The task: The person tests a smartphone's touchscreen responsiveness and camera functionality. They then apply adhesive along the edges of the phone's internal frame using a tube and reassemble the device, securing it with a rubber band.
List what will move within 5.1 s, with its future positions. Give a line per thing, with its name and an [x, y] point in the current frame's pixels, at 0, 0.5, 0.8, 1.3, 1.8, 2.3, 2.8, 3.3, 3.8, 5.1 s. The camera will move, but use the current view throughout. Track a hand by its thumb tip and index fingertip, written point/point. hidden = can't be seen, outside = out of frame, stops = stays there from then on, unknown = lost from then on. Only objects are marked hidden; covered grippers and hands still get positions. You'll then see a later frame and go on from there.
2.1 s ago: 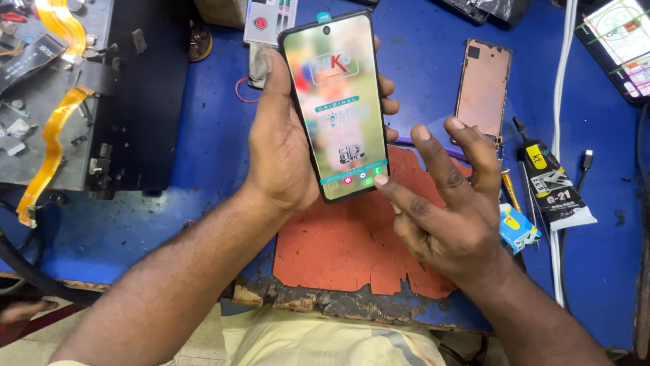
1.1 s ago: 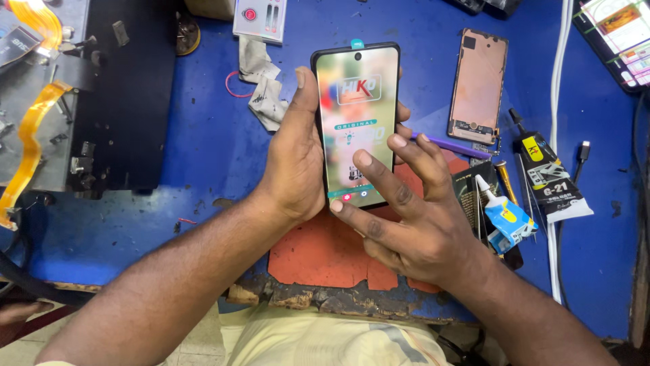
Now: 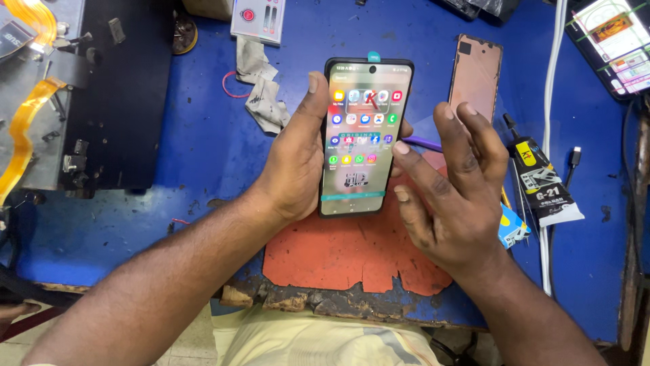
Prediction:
black smartphone: [362, 137] [370, 142] [365, 141] [374, 152] [377, 155] [376, 152] [379, 149] [376, 148] [362, 131] [397, 185]
left hand: [309, 77]/[392, 95] [318, 81]/[399, 100] [313, 82]/[395, 101] [330, 93]/[405, 120] [357, 107]/[409, 132] [391, 147]/[402, 117] [392, 145]/[407, 113] [391, 146]/[402, 117] [378, 125]/[390, 97] [408, 185]/[422, 157]
right hand: [399, 179]/[396, 148] [400, 178]/[395, 152] [406, 173]/[406, 143] [424, 163]/[444, 122] [435, 157]/[455, 125] [435, 156]/[450, 129] [434, 158]/[446, 133] [432, 158]/[444, 134] [429, 165]/[426, 154] [471, 138]/[469, 118]

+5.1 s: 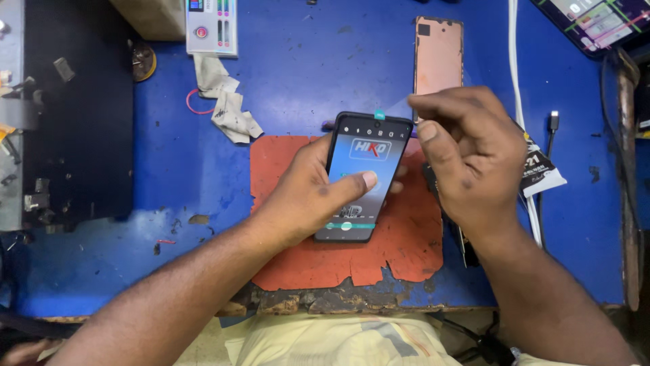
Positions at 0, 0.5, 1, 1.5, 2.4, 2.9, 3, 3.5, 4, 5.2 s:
black smartphone: [362, 178] [367, 188] [357, 171] [354, 168] [325, 142] [287, 125] [288, 125] [295, 130] [295, 131] [332, 159]
left hand: [371, 177]/[384, 146] [382, 190]/[391, 162] [361, 176]/[369, 144] [347, 184]/[368, 140] [299, 119]/[346, 98] [197, 81]/[300, 65] [201, 80]/[303, 68] [210, 84]/[310, 71] [213, 86]/[310, 79] [282, 103]/[361, 120]
right hand: [422, 120]/[418, 101] [397, 138]/[409, 129] [372, 159]/[373, 155] [368, 163]/[373, 158] [399, 162]/[389, 155] [370, 211]/[339, 198] [369, 211]/[339, 198] [354, 221]/[321, 209] [339, 228]/[304, 219] [380, 193]/[349, 179]

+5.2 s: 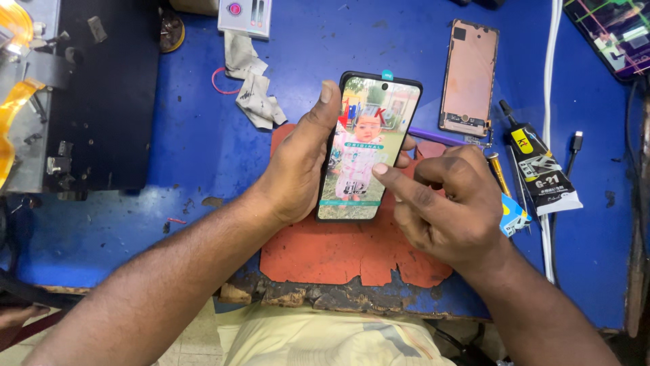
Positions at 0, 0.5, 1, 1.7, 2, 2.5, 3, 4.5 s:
black smartphone: [365, 147] [359, 146] [352, 150] [364, 155] [362, 154] [357, 152] [359, 155] [363, 207]
left hand: [323, 85]/[396, 111] [302, 67]/[395, 97] [300, 72]/[393, 93] [316, 71]/[406, 101] [309, 67]/[407, 90] [307, 68]/[401, 80] [317, 82]/[399, 108] [361, 227]/[391, 177]
right hand: [406, 187]/[381, 168] [461, 158]/[446, 134] [453, 155]/[440, 134] [457, 133]/[450, 120] [456, 134]/[451, 120] [450, 137]/[446, 125] [447, 135]/[442, 125] [416, 206]/[414, 182]

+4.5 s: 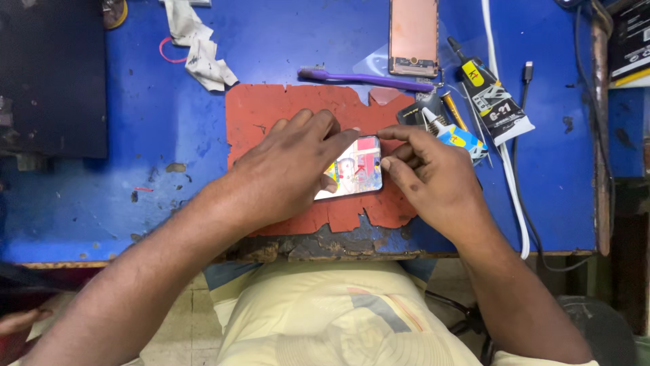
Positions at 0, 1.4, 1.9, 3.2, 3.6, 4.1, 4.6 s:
black smartphone: [331, 170] [317, 183] stops
replacement screen panel with printed film: hidden [335, 152] [327, 147] [325, 146] [321, 151] [318, 146] [294, 152]
left hand: [330, 190]/[354, 134] [321, 173]/[320, 152] [310, 160]/[308, 142] [275, 164]/[273, 142] [271, 175]/[269, 138] [269, 164]/[270, 148] [267, 166]/[269, 148]
right hand: [386, 163]/[383, 138] [396, 155]/[388, 138] [395, 148]/[386, 125] [524, 82]/[525, 64] [501, 112]/[524, 73] [513, 120]/[527, 101] [277, 176]/[260, 86]

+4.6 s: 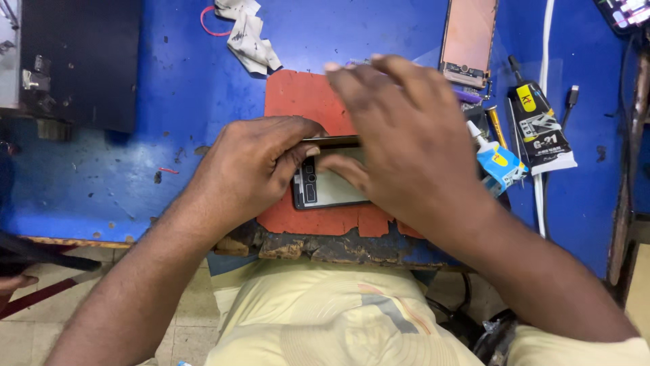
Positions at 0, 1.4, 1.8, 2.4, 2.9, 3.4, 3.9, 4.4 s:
replacement screen panel with printed film: [343, 140] [373, 137] [372, 141] [370, 141] [376, 135] [365, 137] [363, 141] [353, 137]
black and yellow G-21 adhesive tube: [537, 125] [537, 125] [538, 135] [626, 136] [544, 214] [437, 187] [385, 172] [409, 174]
left hand: [313, 151]/[318, 133] [317, 149]/[319, 130] [316, 152]/[321, 128] [315, 154]/[320, 129] [316, 147]/[328, 124] [293, 166]/[314, 152] [322, 185]/[315, 163] [307, 168]/[308, 149]
right hand: [324, 163]/[336, 67] [538, 171]/[547, 146] [552, 153]/[569, 133] outside/[643, 149] [598, 189]/[550, 180] [443, 198]/[478, 161] [398, 181]/[424, 172] [419, 184]/[439, 164]

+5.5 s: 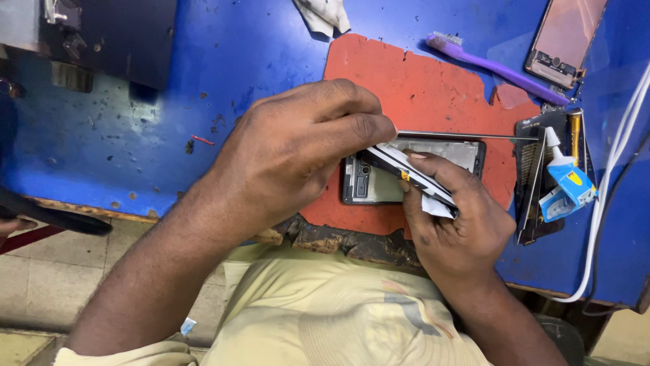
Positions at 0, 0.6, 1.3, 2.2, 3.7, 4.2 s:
black and yellow G-21 adhesive tube: [408, 176] [407, 178] [404, 188] [403, 205] [405, 231] [408, 229]
right hand: [406, 178]/[422, 156] [408, 179]/[420, 158] [410, 193]/[418, 171] [405, 210]/[411, 188] [406, 231]/[410, 212] [409, 233]/[413, 213]

